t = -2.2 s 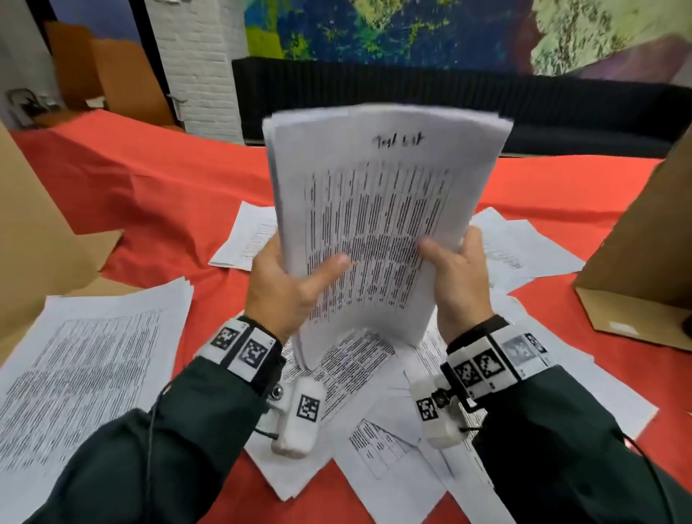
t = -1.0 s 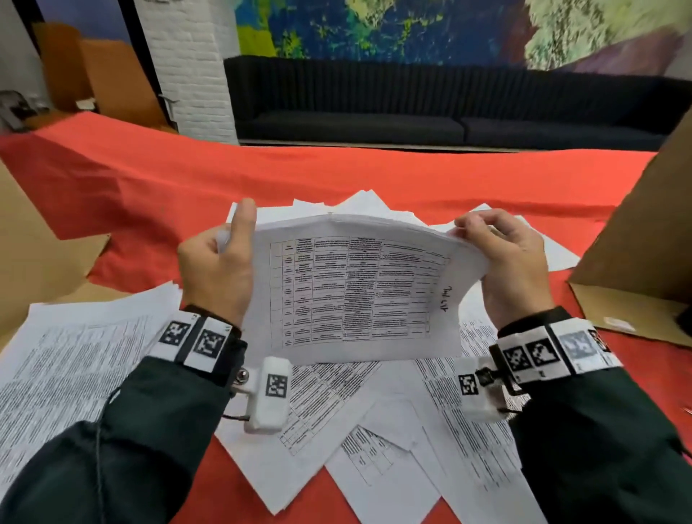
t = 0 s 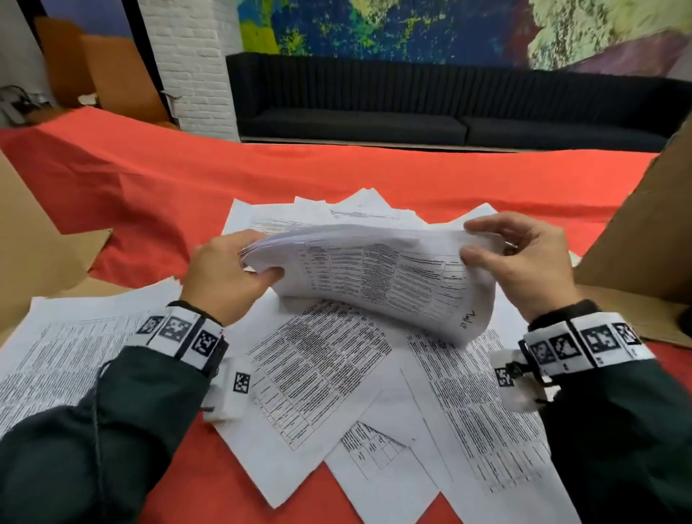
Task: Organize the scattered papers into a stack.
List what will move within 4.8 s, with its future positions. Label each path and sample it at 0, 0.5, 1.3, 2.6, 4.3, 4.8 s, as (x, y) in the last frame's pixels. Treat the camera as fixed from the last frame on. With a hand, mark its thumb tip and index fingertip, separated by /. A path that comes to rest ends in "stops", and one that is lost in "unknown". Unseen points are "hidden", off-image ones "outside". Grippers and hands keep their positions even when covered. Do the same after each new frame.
paper bundle with handwritten 'Task List' heading: (373, 276) (377, 261) (373, 274) (360, 228) (65, 356) (65, 356)
bundle of printed sheets: (319, 367) (319, 367) (319, 367) (319, 367) (316, 358) (346, 317)
left hand: (281, 269)/(276, 259) (283, 223)/(278, 223) (288, 193)/(271, 215) (331, 225)/(318, 218) (285, 339)/(257, 307) unknown
right hand: (458, 254)/(466, 228) (464, 251)/(471, 233) (480, 250)/(480, 189) (425, 235)/(427, 212) (437, 336)/(437, 311) (423, 273)/(430, 274)

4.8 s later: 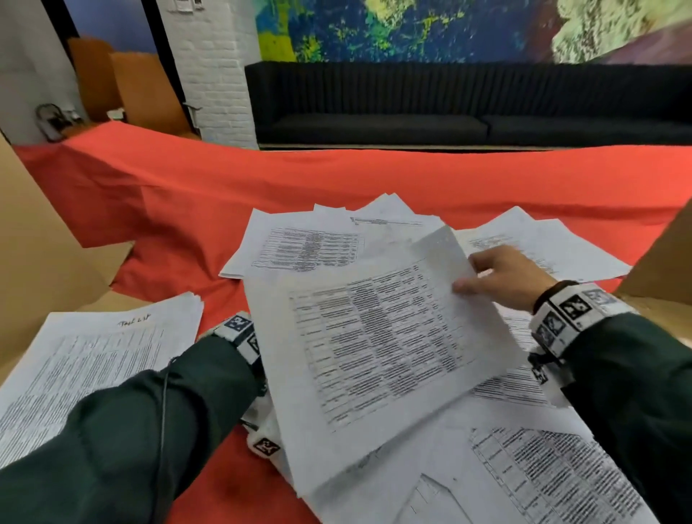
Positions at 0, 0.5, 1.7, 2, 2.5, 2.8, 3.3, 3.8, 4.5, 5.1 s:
bundle of printed sheets: (373, 340) (379, 343) (401, 274) (413, 218) (421, 267) (405, 269) (104, 330) (66, 416) (43, 417) (43, 417)
bundle of printed sheets: (514, 384) (514, 384) (514, 384) (514, 384) (514, 384) (514, 384) (514, 384) (514, 384) (427, 374) (336, 335)
right hand: (454, 286)/(461, 287) (464, 276)/(469, 262) (479, 201)/(493, 185) (494, 198)/(493, 174) (474, 228)/(469, 208) (465, 243)/(455, 227) (443, 332)/(451, 314) (442, 352)/(449, 307) (422, 309)/(436, 300) (392, 272)/(407, 267)

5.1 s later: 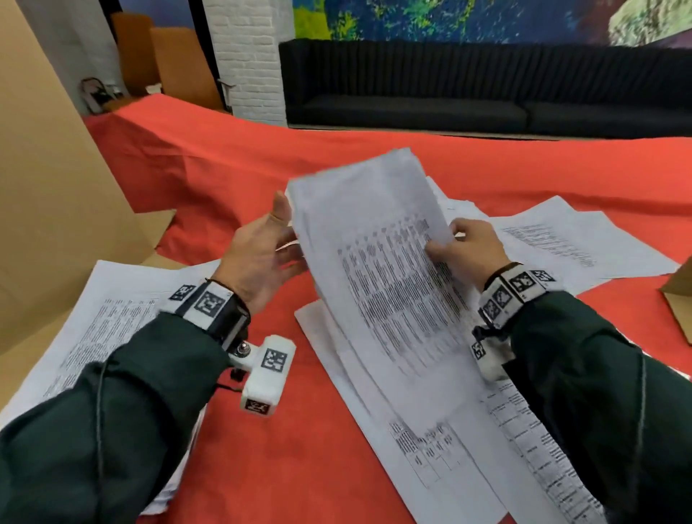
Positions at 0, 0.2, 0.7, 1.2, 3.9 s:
bundle of printed sheets: (389, 292) (385, 237) (434, 220) (450, 226) (118, 361)
left hand: (299, 198)/(318, 219) (367, 236)/(356, 222) (384, 219)/(369, 209) (385, 228)/(371, 228) (92, 369)/(90, 346)
right hand: (428, 250)/(444, 246) (445, 212)/(466, 194) (501, 210)/(521, 205) (494, 228)/(504, 221) (524, 446)/(481, 370)

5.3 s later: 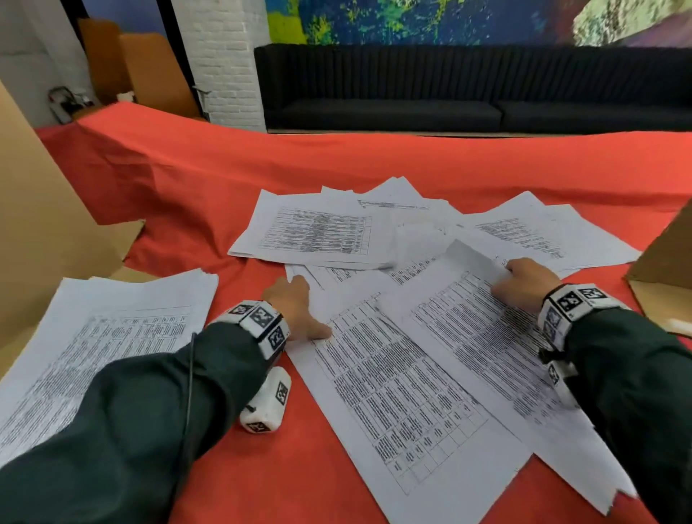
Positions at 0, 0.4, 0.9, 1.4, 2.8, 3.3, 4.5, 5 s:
bundle of printed sheets: (492, 346) (489, 361) (441, 362) (428, 349) (413, 206) (292, 201) (58, 365) (55, 373)
left hand: (331, 332)/(304, 294) (334, 314)/(318, 316) (363, 306)/(337, 327) (342, 269)/(341, 265) (375, 239)/(362, 248) (263, 225)/(253, 224) (33, 389)/outside (23, 403)/(12, 408)
right hand: (498, 290)/(504, 287) (475, 306)/(503, 300) (424, 307)/(431, 287) (417, 284)/(427, 277) (474, 218)/(472, 218) (428, 274)/(430, 269) (416, 304)/(422, 308) (416, 305)/(423, 309)

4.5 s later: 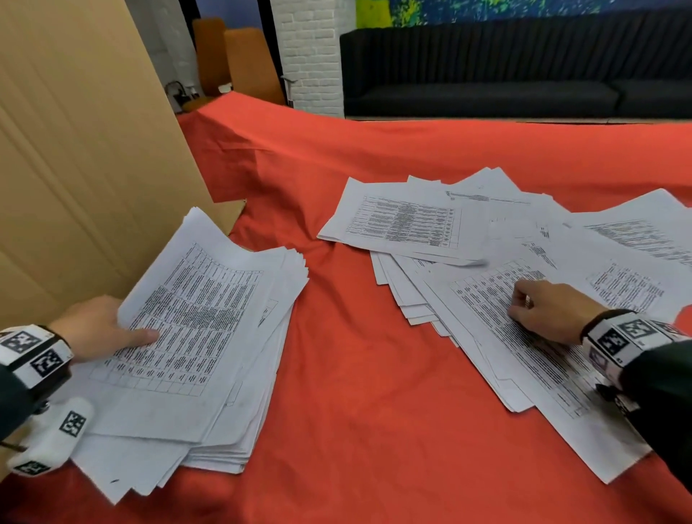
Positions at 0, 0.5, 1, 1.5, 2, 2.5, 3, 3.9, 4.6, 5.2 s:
bundle of printed sheets: (184, 319) (184, 325) (209, 319) (245, 312) stops
bundle of printed sheets: (402, 221) (402, 221) (402, 221) (402, 221) (402, 221) (476, 270) (454, 163) (487, 307) (520, 315) (531, 298)
left hand: (164, 335)/(138, 341) (158, 345)/(150, 348) (179, 339)/(160, 342) (394, 282)/(366, 231) (481, 270)/(463, 240) (546, 355)/(534, 351) (417, 114)/(418, 137) (444, 354)/(405, 278) (446, 340)/(408, 265) (476, 297)/(457, 288)
right hand: (511, 307)/(517, 312) (510, 308)/(519, 313) (509, 308)/(517, 312) (510, 306)/(518, 312) (511, 305)/(518, 310) (631, 250)/(635, 245) (594, 288)/(609, 298) (559, 303)/(603, 307) (571, 295)/(584, 291) (621, 306)/(610, 280)

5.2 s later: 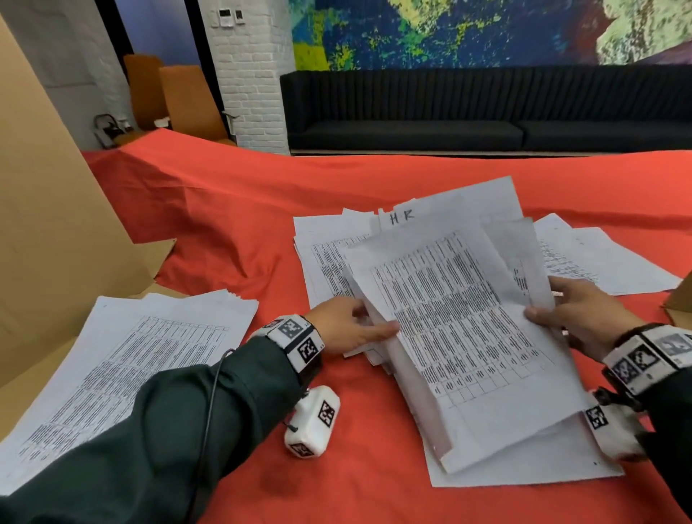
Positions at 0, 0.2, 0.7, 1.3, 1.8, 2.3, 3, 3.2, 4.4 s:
bundle of printed sheets: (454, 319) (443, 323) (459, 336) (476, 221) (473, 203) (454, 241) (458, 226) (442, 251) (439, 241)
left hand: (401, 324)/(388, 315) (395, 284)/(392, 285) (421, 320)/(413, 298) (425, 217)/(411, 206) (428, 197)/(407, 187) (412, 210)/(392, 200) (409, 233)/(398, 216) (411, 283)/(400, 261) (393, 242)/(387, 255)
right hand: (526, 319)/(515, 297) (517, 334)/(500, 306) (504, 331)/(490, 311) (511, 216)/(523, 207) (543, 213)/(560, 200) (518, 224)/(539, 211) (534, 238)/(547, 221) (497, 271)/(520, 258) (501, 251)/(512, 230)

